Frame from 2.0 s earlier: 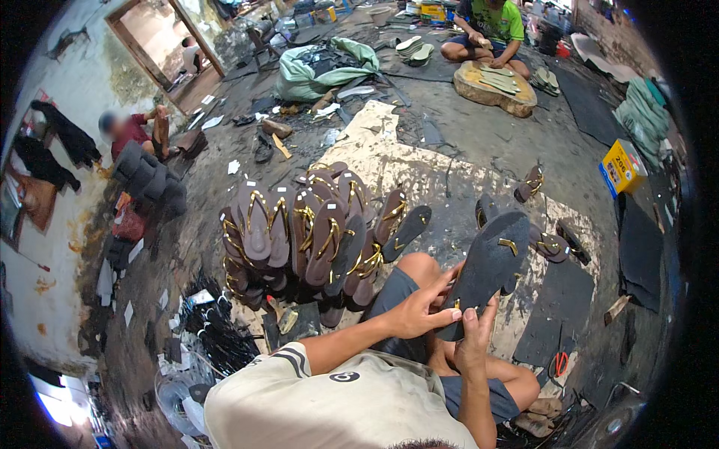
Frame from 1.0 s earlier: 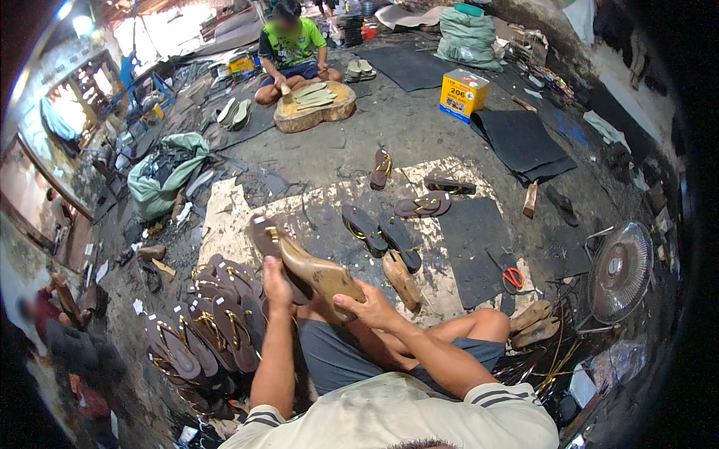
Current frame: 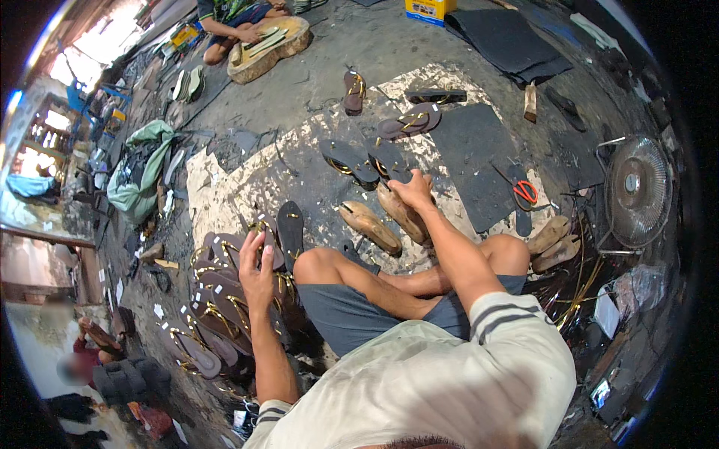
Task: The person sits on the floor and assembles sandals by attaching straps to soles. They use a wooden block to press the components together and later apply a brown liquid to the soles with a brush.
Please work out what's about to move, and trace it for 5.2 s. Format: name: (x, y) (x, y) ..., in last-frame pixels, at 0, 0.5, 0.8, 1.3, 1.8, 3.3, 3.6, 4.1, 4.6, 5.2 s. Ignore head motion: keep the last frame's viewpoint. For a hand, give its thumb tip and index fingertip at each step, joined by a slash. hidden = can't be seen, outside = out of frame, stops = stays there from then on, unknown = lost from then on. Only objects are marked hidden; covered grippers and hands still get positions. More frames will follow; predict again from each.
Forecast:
brown sandal with gold straps: (391, 164) (356, 279) (377, 321) (360, 287) (302, 269) (324, 282) (345, 309) (323, 285) (335, 243) (332, 238)
wooden shoe last: (402, 214) (402, 214) (402, 214) (402, 214) (396, 215) (330, 298) (333, 334) (316, 319) (335, 290) (358, 256)
left hand: (269, 249)/(262, 234) (327, 255)/(323, 232) (359, 297)/(360, 284) (382, 288)/(341, 253) (313, 267)/(310, 252) (328, 305)/(300, 270) (320, 360)/(312, 308) (306, 361)/(294, 279) (331, 291)/(320, 243) (347, 288)/(313, 247)
right hand: (391, 186)/(416, 170) (382, 281)/(384, 255) (371, 285)/(365, 274) (376, 250)/(377, 243) (393, 225)/(404, 209) (371, 325)/(364, 275) (383, 319)/(380, 345) (404, 294)/(376, 318) (376, 296)/(372, 248) (373, 274)/(364, 252)

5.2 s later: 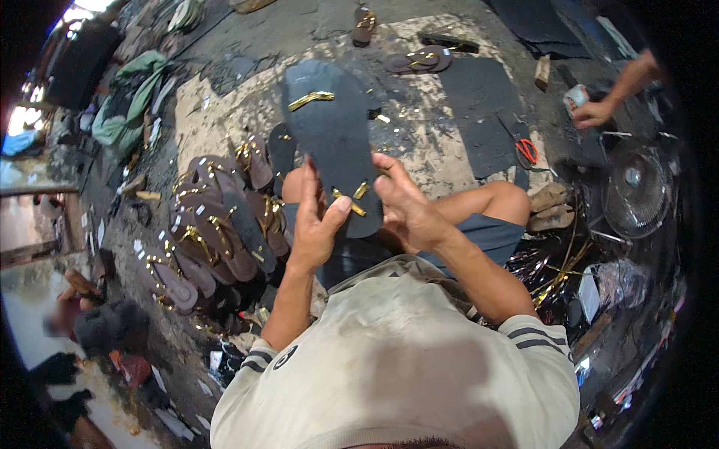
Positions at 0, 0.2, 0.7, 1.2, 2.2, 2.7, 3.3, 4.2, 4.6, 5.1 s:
brown sandal with gold straps: (334, 146) (313, 139) (248, 163) (185, 268) stops
brown sandal with gold straps: (349, 91) (349, 91) (349, 91) (352, 90) (357, 147) (347, 164) (319, 171) (386, 232) (343, 174) (285, 159)
wooden shoe last: (365, 158) (373, 148) (331, 167) (434, 132) (434, 132) (434, 132) (434, 132) (434, 132) (434, 132) (410, 124)
left hand: (346, 199)/(311, 156) (330, 201)/(284, 158) (227, 170)/(250, 157) (158, 283)/(148, 281) (320, 142)/(317, 117) (316, 159)/(311, 135) (284, 164)/(277, 138) (363, 199)/(358, 174) (359, 210)/(331, 171) (283, 175)/(283, 167)
right hand: (378, 182)/(366, 166) (349, 202)/(370, 152) (356, 188)/(364, 162) (378, 106)/(390, 105) (396, 166)/(390, 166) (374, 186)/(371, 159) (415, 164)/(406, 157) (385, 203)/(384, 187) (365, 134)/(364, 119) (412, 134)/(419, 124)

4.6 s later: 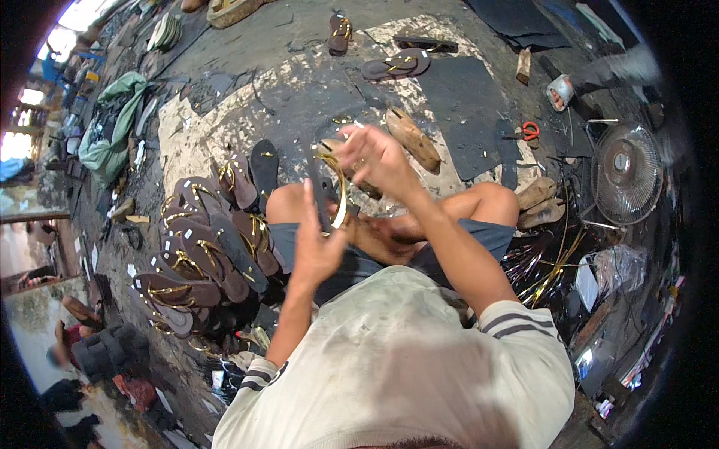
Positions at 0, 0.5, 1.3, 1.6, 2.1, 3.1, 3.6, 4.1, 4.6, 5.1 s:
brown sandal with gold straps: (326, 191) (268, 178) (213, 169) (249, 163) (342, 247) (336, 223) (329, 224) (324, 175) (326, 132) (330, 142)
wooden shoe last: (412, 139) (394, 132) (275, 188) (290, 169) (318, 259) (359, 239) (369, 223) (305, 203) (308, 156) (314, 165)
left hand: (345, 225)/(315, 187) (266, 195)/(266, 186) (165, 165)/(191, 117) (234, 167)/(232, 141) (284, 283)/(284, 239) (307, 248)/(352, 238) (328, 273)/(344, 281) (288, 259)/(265, 178) (326, 179)/(301, 142) (353, 201)/(304, 152)
right hand: (345, 148)/(345, 132) (396, 142)/(403, 131) (316, 242)/(325, 185) (311, 216)/(310, 172) (349, 255)/(334, 271) (376, 168)/(339, 179) (368, 159)/(336, 171) (370, 191)/(333, 193) (362, 200)/(352, 150) (364, 187)/(347, 165)

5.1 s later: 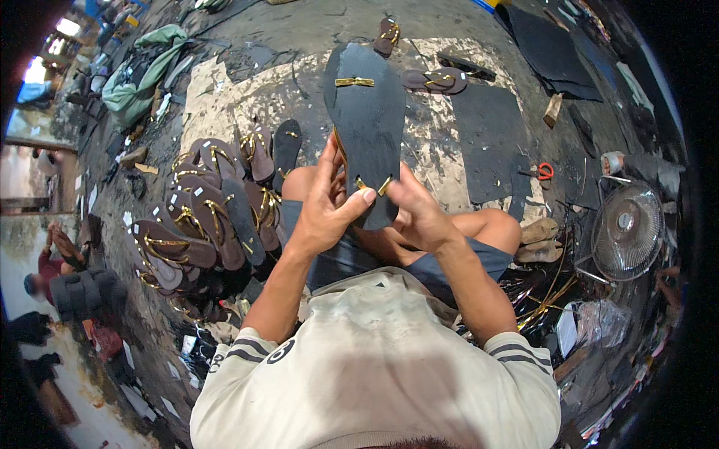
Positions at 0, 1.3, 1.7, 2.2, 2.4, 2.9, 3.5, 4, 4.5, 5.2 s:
brown sandal with gold straps: (365, 132) (209, 212) (213, 220) stops
dark-soled sandal with gold straps: (466, 66) (469, 61) (447, 47) (406, 32) (429, 39) (365, 100) (376, 220) (370, 195) (315, 157) (310, 118)
brown sandal with gold straps: (386, 37) (386, 37) (386, 37) (387, 23) (407, 43) (448, 88) stops
wooden shoe last: (339, 152) (432, 139) stops
wooden shoe last: (366, 153) (366, 153) (366, 153) (366, 153) (366, 153) (366, 153) (366, 153) (366, 153) (368, 159) (346, 146)
left hand: (376, 191)/(338, 135) (190, 209)/(182, 198) (205, 233)/(197, 226) (211, 225)/(202, 214) (210, 227)/(199, 222) (313, 119)/(294, 101) (361, 217)/(354, 205) (363, 180)/(344, 146) (320, 187)/(316, 164) (326, 174)/(321, 156)
right hand: (389, 181)/(375, 158) (437, 72)/(441, 69) (423, 51)/(436, 47) (392, 48)/(394, 39) (429, 62)/(429, 51) (416, 129)/(409, 127) (370, 211)/(366, 207) (374, 184)/(377, 162) (376, 157)/(389, 143) (361, 196)/(375, 163)

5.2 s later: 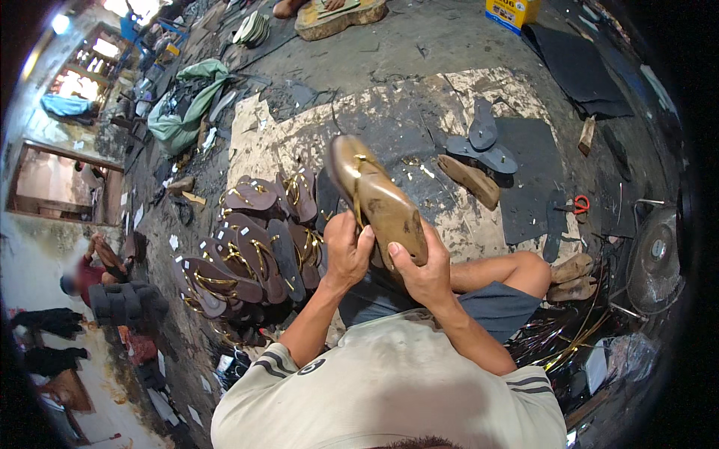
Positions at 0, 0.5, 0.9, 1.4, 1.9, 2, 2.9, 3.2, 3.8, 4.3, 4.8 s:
dark-soled sandal with gold straps: (343, 185) (307, 217) (391, 248) (395, 270) (374, 265) (376, 265) (375, 209) (397, 204) (398, 187) (318, 182) (226, 223)
wooden shoe last: (380, 202) (347, 226) (365, 266) (366, 289) (392, 284) (391, 286) (348, 238) (372, 240) (359, 218) (349, 203) (450, 195)
left hand: (362, 226)/(358, 208) (277, 187)/(294, 163) (350, 268)/(327, 218) (356, 316)/(335, 248) (356, 272)/(377, 249) (356, 275)/(395, 270) (327, 260)/(324, 190) (357, 226)/(374, 185) (403, 246)/(373, 196) (307, 196)/(334, 177) (231, 231)/(226, 220)
right hand: (393, 251)/(407, 218) (371, 269)/(386, 232) (431, 254)/(408, 246) (430, 305)/(418, 322) (422, 201)/(394, 216) (421, 199)/(392, 216) (418, 241)/(384, 242) (421, 267)/(398, 232) (416, 229)/(413, 206) (375, 240)/(386, 205) (471, 162)/(485, 160)

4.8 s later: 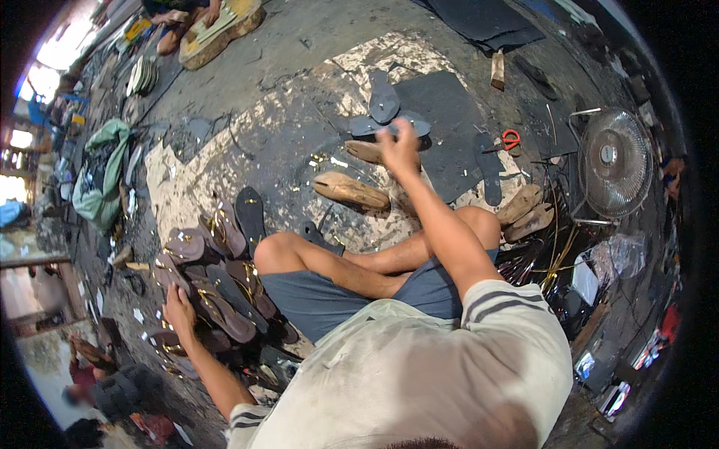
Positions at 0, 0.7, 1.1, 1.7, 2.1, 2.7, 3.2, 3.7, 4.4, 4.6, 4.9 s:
brown sandal with gold straps: (389, 126) (361, 239) (343, 276) (335, 240) (283, 236) (246, 189) (226, 211) (320, 231) (335, 277) (323, 240) (332, 289)
wooden shoe last: (352, 192) (352, 192) (352, 192) (352, 192) (345, 189) (270, 252) (239, 286) (276, 328) (243, 359) (295, 343) (304, 337)
left hand: (181, 288)/(173, 279) (358, 230)/(353, 194) (348, 271)/(337, 253) (339, 250)/(291, 217) (291, 251)/(286, 238) (279, 239)/(266, 216) (183, 204)/(201, 163) (310, 289)/(266, 246) (332, 358)/(278, 280) (345, 338)/(313, 269) (313, 309)/(346, 303)
right hand: (383, 138)/(398, 130) (380, 191)/(366, 187) (346, 257)/(342, 241) (343, 225)/(338, 211) (363, 198)/(371, 172) (316, 266)/(323, 223) (308, 285)/(319, 239) (316, 251)/(308, 236) (376, 279)/(362, 291) (353, 206)/(328, 233) (346, 208)/(315, 234)

